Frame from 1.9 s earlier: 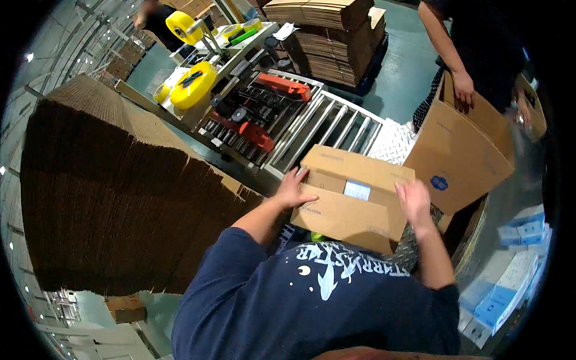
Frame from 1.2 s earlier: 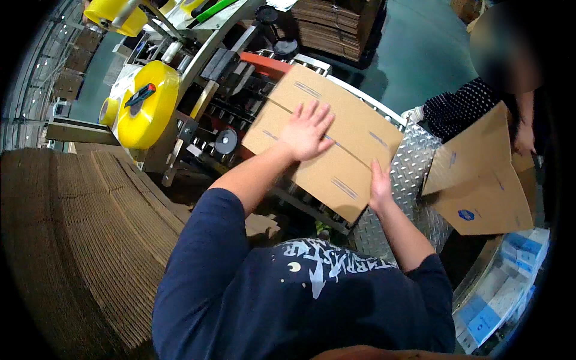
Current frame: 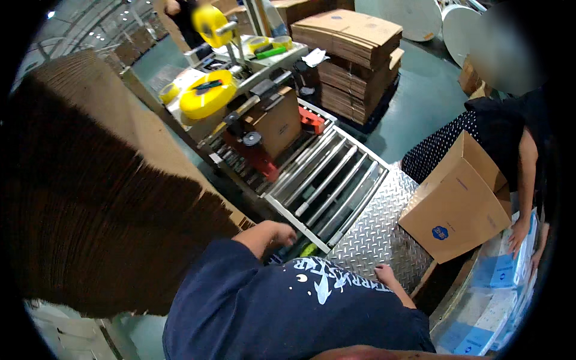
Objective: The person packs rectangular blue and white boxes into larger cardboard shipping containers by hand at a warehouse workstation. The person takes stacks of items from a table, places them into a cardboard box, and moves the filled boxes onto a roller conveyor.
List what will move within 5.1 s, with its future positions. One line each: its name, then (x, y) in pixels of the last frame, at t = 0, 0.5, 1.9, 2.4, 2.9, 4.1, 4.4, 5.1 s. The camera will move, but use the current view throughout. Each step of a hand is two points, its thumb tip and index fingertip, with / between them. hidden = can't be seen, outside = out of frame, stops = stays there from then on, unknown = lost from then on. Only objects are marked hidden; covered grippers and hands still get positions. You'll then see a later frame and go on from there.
brown cardboard shipping box: hidden hidden (374, 260) (425, 265) (396, 252) (391, 238) (396, 270) (405, 249)
left hand: (288, 241)/(291, 236) (62, 59)/(59, 24) (352, 145)/(338, 136) (384, 189)/(412, 153) (333, 285)/(374, 271) (369, 266)/(389, 237) (352, 258)/(364, 245) (338, 255)/(351, 231)
right hand: (373, 270)/(374, 268) (372, 296)/(375, 293) outside/(402, 322) (481, 289)/(487, 269) (421, 268)/(421, 248) (436, 274)/(436, 252) (443, 303)/(457, 280) (445, 297)/(449, 289)

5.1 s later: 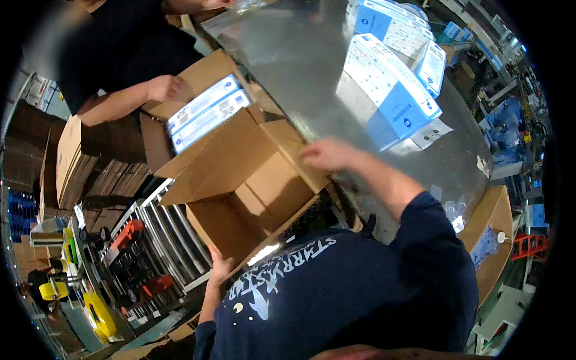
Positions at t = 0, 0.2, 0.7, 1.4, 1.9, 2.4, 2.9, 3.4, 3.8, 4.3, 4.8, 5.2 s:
brown cardboard shipping box: (248, 189) (256, 177) (249, 202) stops
bunch of blue and white packs: (396, 85) (400, 86) (385, 90) (349, 107) (356, 89) (368, 108) (363, 99) (220, 225) (241, 196) (269, 211) stops
small clear plastic bag: hidden hidden hidden hidden hidden hidden hidden hidden (450, 225) (456, 203) (397, 155) (249, 232)
left hand: (234, 259)/(215, 240) (244, 252)/(234, 235) (316, 135)/(312, 111) (315, 133)/(312, 116) (312, 114)/(310, 107) (323, 118)/(319, 119) (315, 157)/(316, 118) (186, 227)/(188, 196) (234, 209)/(221, 184) (292, 209)/(295, 204) (348, 171)/(363, 144) (241, 230)/(240, 229)
right hand: (310, 160)/(306, 149) (392, 66)/(396, 54) (406, 126)/(404, 99) (413, 50)/(421, 35) (389, 78)/(386, 48) (403, 109)/(392, 99) (395, 154)/(397, 123) (331, 257)/(314, 236) (382, 224)/(380, 207) (460, 201)/(461, 200) (400, 145)/(399, 143) (321, 199)/(320, 193)

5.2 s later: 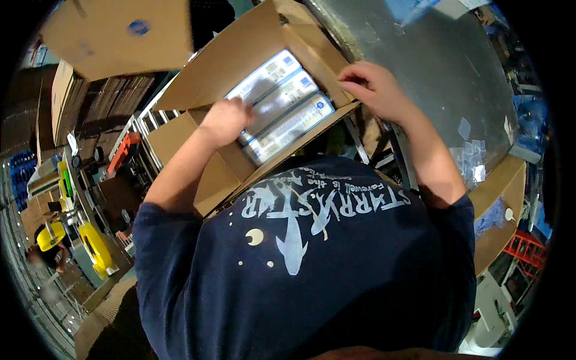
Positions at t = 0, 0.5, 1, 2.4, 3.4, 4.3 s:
bunch of blue and white packs: hidden outside outside outside (415, 72) (245, 106)
left hand: (246, 122)/(245, 121) (243, 156)/(244, 149) (344, 14)/(342, 2) (345, 8)/outside (398, 47)/(383, 37) (216, 128)/(216, 116)
right hand: (348, 84)/(347, 79) (394, 99)/(392, 93) outside outside (470, 92)/(452, 90) (312, 76)/(310, 72)

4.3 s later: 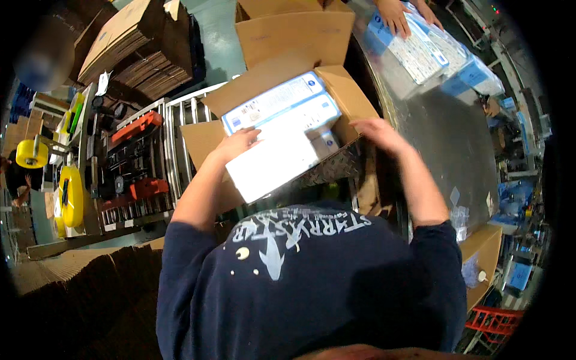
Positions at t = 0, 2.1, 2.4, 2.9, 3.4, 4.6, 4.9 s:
brown cardboard shipping box: (284, 135) (258, 130) (194, 133) (144, 143) (130, 154) hidden hidden
left hand: (259, 141)/(259, 132) (213, 120)/(208, 113) (166, 124)/(152, 117) (139, 140)/(129, 133) (134, 154)/(122, 147) unknown
right hand: (362, 124)/(357, 122) (303, 120)/(299, 120) (228, 123)/(227, 125) (156, 130)/(166, 124) (293, 175)/(293, 171) (315, 192)/(315, 185) (297, 211)/(292, 203)

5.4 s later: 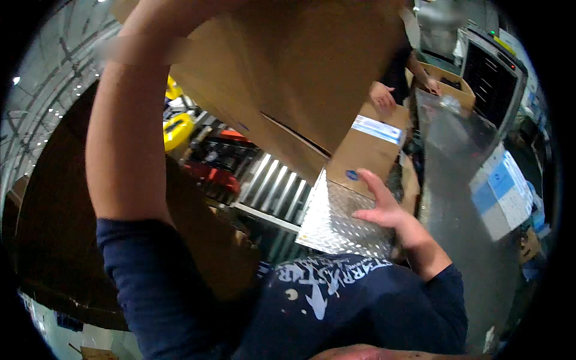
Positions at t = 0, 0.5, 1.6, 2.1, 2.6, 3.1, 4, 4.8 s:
brown cardboard shipping box: (288, 76) (350, 199) (310, 180) (365, 190) (342, 167) (361, 197) (351, 209) (362, 199)
bunch of blue and white packs: (504, 189) (504, 189) (504, 189) (504, 189) (504, 189) (504, 189) (493, 177) (481, 188)
left hand: outside (321, 146)/(296, 126) (278, 177)/(278, 152) (298, 190)/(298, 191) (298, 162)/(312, 162) (301, 211)/(306, 188) (309, 215)/(302, 210) (449, 188)/(451, 180)
right hand: (351, 218)/(355, 177) (385, 225)/(375, 201) (324, 141)/(332, 137) (410, 186)/(414, 183) (359, 158)/(367, 141) (414, 229)/(426, 215) (499, 186)/(509, 183) (485, 222)/(497, 207)

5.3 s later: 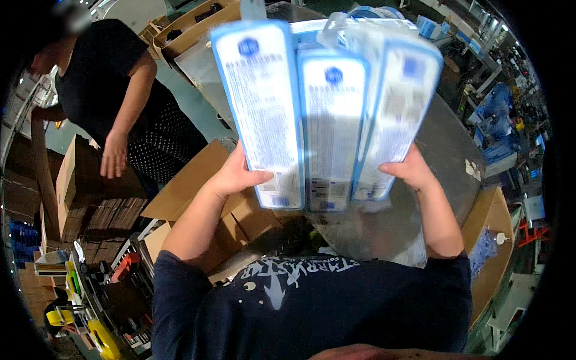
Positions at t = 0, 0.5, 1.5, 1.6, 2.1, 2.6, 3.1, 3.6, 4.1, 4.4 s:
bunch of blue and white packs: (328, 121) (233, 186) (240, 241) (241, 234) (238, 225) stops
blue and white pack: hidden hidden hidden hidden (290, 43) (295, 46) (266, 53) (298, 78) (309, 93) (309, 93)
pair of blue and white packs: hidden hidden hidden hidden (369, 44) (369, 44) (369, 44) (369, 44) (354, 54) (363, 74)
left hand: (272, 174)/(268, 132) (104, 185)/(113, 162) (260, 221)/(263, 210) (272, 213)/(273, 202) (249, 216)/(249, 217) (289, 134)/(281, 114) unknown
right hand: (380, 168)/(381, 130) (274, 233)/(271, 214) (357, 183)/(351, 166) (267, 195)/(256, 183) (244, 210)/(242, 205) (292, 49)/(300, 38) (305, 67)/(294, 53) (328, 89)/(317, 60) (342, 29)/(354, 23) (361, 53)/(366, 32)

